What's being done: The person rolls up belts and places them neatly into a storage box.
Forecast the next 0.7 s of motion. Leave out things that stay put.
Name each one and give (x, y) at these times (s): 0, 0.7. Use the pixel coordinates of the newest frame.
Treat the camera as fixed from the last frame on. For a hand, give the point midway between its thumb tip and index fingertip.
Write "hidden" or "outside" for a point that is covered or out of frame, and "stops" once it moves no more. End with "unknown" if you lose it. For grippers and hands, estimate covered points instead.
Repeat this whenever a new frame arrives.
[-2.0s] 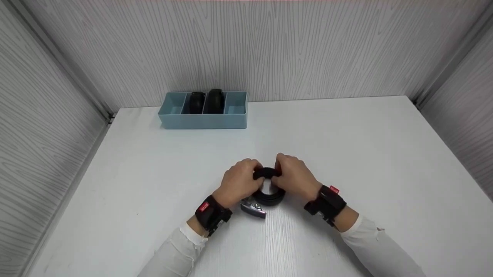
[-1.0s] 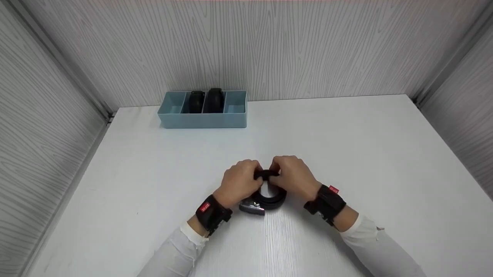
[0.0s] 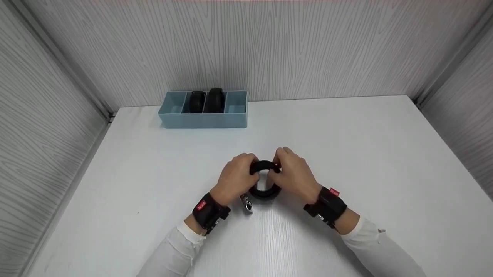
black belt with silver buckle: (263, 189) (264, 171)
left hand: (254, 167) (260, 149)
right hand: (270, 166) (255, 156)

